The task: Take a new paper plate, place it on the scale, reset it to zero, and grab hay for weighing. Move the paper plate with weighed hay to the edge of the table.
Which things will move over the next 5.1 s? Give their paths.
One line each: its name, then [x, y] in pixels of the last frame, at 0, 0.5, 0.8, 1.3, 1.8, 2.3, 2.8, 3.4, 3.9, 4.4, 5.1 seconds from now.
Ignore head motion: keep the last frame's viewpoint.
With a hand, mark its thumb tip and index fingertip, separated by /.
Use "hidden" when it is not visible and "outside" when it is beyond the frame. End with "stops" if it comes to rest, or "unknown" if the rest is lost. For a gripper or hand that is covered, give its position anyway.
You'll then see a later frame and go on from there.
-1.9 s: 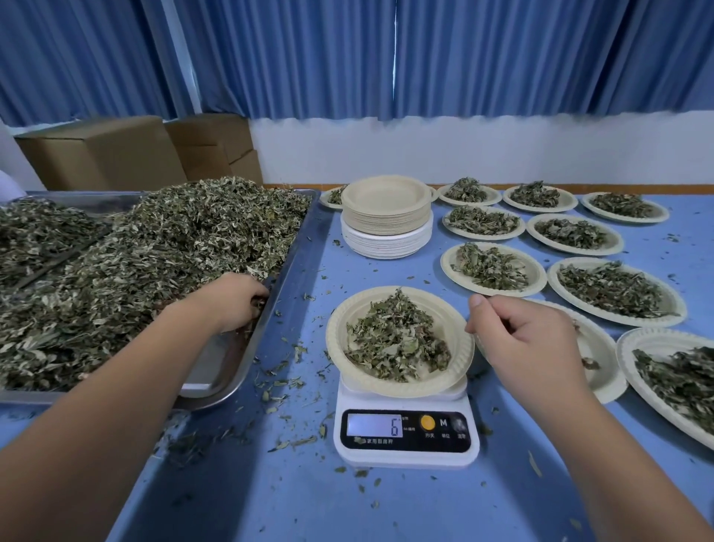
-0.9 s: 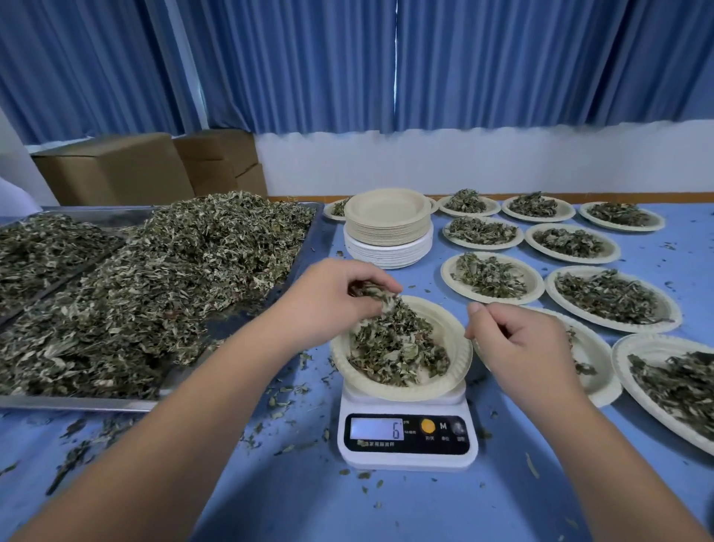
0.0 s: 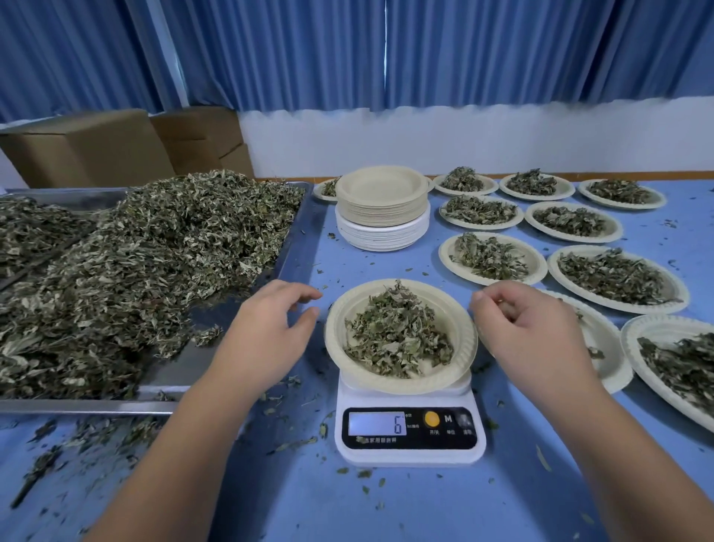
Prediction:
beige paper plate with hay: [400, 336] [400, 336] [407, 336] [448, 313] [651, 186] [703, 240] [696, 240] [657, 227] stops
left hand: [310, 305]/[319, 292] [319, 305]/[326, 297] [334, 314]/[347, 307] [361, 287]/[379, 275] [485, 219]/[501, 206] [486, 230]/[497, 223] [497, 238]/[507, 235] [441, 233]/[452, 224] [336, 283]/[347, 275] stops
right hand: [476, 295]/[477, 323] [471, 307]/[468, 309] [468, 311]/[464, 322] [505, 308]/[494, 307] [713, 218]/[710, 220] outside outside [689, 226]/[683, 229] [516, 198]/[506, 205] [377, 196]/[380, 208] [388, 196]/[383, 204]

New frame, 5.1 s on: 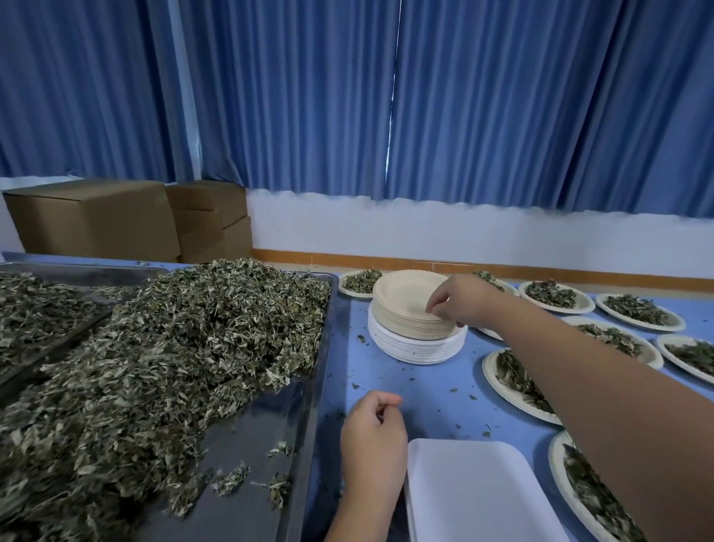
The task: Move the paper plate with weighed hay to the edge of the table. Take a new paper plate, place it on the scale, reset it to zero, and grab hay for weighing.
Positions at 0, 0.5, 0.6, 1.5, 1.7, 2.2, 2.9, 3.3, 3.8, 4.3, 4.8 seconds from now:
beige paper plate: [414, 293] [413, 291] [417, 288] [474, 471] [478, 496] [483, 516] [489, 520] stops
handful of dried hay: hidden hidden hidden hidden hidden hidden hidden [221, 453] [219, 394] [246, 385] [525, 461]
left hand: [389, 409]/[405, 401] [390, 407]/[406, 399] [391, 406]/[407, 398] [348, 399]/[360, 386] [316, 448]/[339, 437] [298, 512]/[325, 498] [143, 415]/[100, 379] [228, 466]/[231, 398] [216, 391]/[222, 365] [239, 372]/[245, 361] [485, 409]/[490, 401]
right hand: [436, 309]/[429, 316] [431, 310]/[426, 313] [432, 303]/[426, 305] outside outside outside [598, 472]/[575, 489] [586, 478]/[567, 499] [593, 480]/[576, 502] [594, 482]/[580, 512] [599, 473]/[582, 496]

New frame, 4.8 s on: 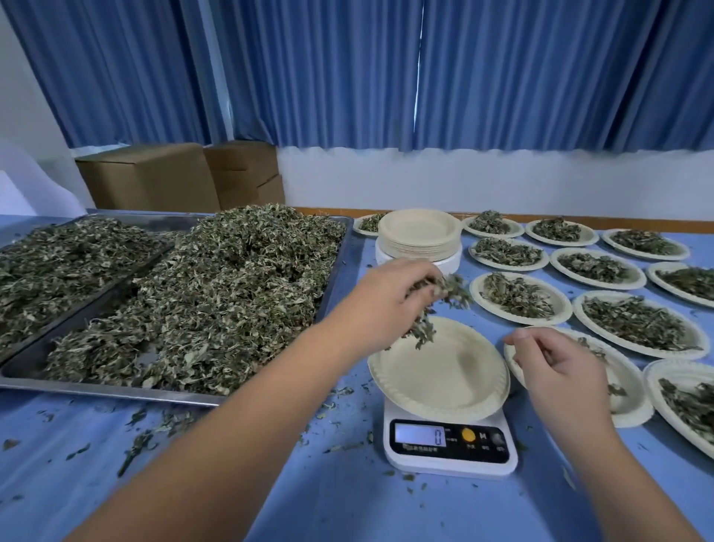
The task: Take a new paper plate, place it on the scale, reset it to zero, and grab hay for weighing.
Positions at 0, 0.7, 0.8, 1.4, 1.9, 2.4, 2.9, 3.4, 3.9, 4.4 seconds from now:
handful of dried hay: [437, 300] [440, 350] [440, 350] [440, 350] [440, 350] [440, 350] [440, 350] hidden hidden hidden
handful of dried hay: hidden hidden hidden [292, 323] [273, 307] [273, 290] [429, 354] [436, 363] hidden hidden
left hand: [429, 283]/[437, 280] [388, 296]/[393, 275] [352, 292]/[353, 268] [295, 330]/[299, 313] [272, 310]/[288, 297] [273, 289]/[293, 281] [414, 335]/[451, 333] [454, 354]/[462, 314] [341, 312]/[342, 297] [367, 320]/[364, 324]
right hand: [518, 333]/[502, 346] [521, 332]/[505, 344] [520, 332]/[504, 345] [501, 342]/[486, 349] [508, 342]/[492, 348] [508, 340]/[495, 349] [515, 337]/[500, 346] [517, 336]/[503, 346] [517, 336]/[502, 348] [511, 351]/[510, 352]

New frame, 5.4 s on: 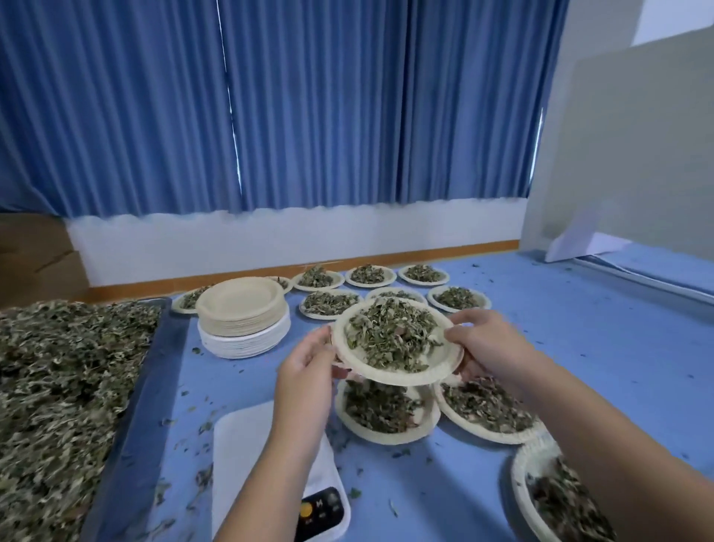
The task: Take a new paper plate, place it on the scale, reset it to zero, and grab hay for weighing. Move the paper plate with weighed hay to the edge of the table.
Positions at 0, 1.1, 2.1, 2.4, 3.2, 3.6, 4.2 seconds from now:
beige paper plate: [397, 340] [507, 338] [468, 347] stops
beige paper plate: [240, 298] [240, 298] [240, 298] [240, 298] [231, 298] [226, 287] [255, 425]
left hand: [324, 343]/[329, 325] [412, 392]/[429, 370] [214, 407]/[228, 382] [181, 428]/[196, 406] [193, 421]/[204, 408] [192, 420]/[204, 405] [170, 411]/[186, 402]
right hand: [441, 334]/[438, 329] [546, 356]/[543, 355] [385, 325]/[381, 327] [291, 316]/[287, 320] [238, 310]/[238, 313] [238, 298]/[237, 301] [275, 460]/[264, 464]

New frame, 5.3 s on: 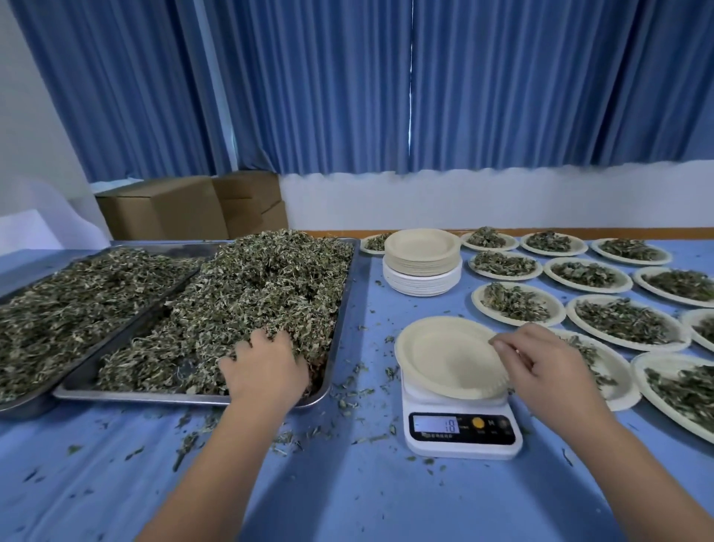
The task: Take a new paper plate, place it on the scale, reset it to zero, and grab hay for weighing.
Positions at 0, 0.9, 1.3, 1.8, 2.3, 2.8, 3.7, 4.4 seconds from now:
handful of dried hay: hidden [307, 366] [294, 346] [291, 316] [415, 282] [475, 349] [450, 350] [450, 350]
left hand: [302, 352]/[285, 335] [304, 376]/[314, 354] [295, 338]/[293, 323] [291, 317]/[290, 304] [416, 262]/[416, 260] [487, 347]/[485, 323] [321, 343]/[296, 340] [332, 350]/[315, 354]
right hand: [498, 347]/[490, 349] [529, 349]/[518, 353] [531, 350]/[518, 356] stops

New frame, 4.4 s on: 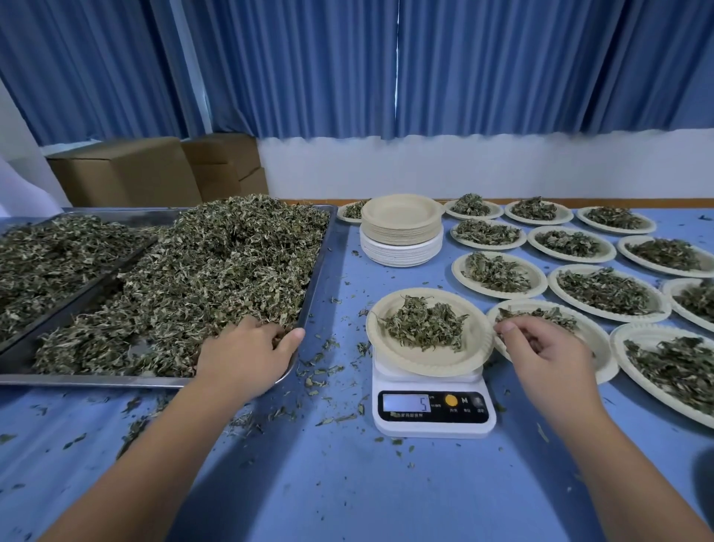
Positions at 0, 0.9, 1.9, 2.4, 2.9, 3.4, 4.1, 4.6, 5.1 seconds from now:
handful of dried hay: [424, 324] [406, 323] [427, 319] [427, 319] [427, 319] hidden hidden hidden hidden
handful of dried hay: hidden hidden hidden [263, 311] [351, 262] [456, 312] [433, 332] hidden hidden
left hand: [297, 326]/[281, 329] [310, 345]/[284, 340] [289, 320]/[269, 315] [272, 306]/[254, 317] [364, 254]/[358, 267] [470, 312]/[464, 287] [347, 304]/[350, 297] [321, 327]/[303, 312] [403, 326]/[411, 306]
right hand: [505, 325]/[493, 334] [412, 314]/[401, 310] [488, 307]/[474, 310] [489, 310]/[475, 313] [487, 310]/[473, 314] stops

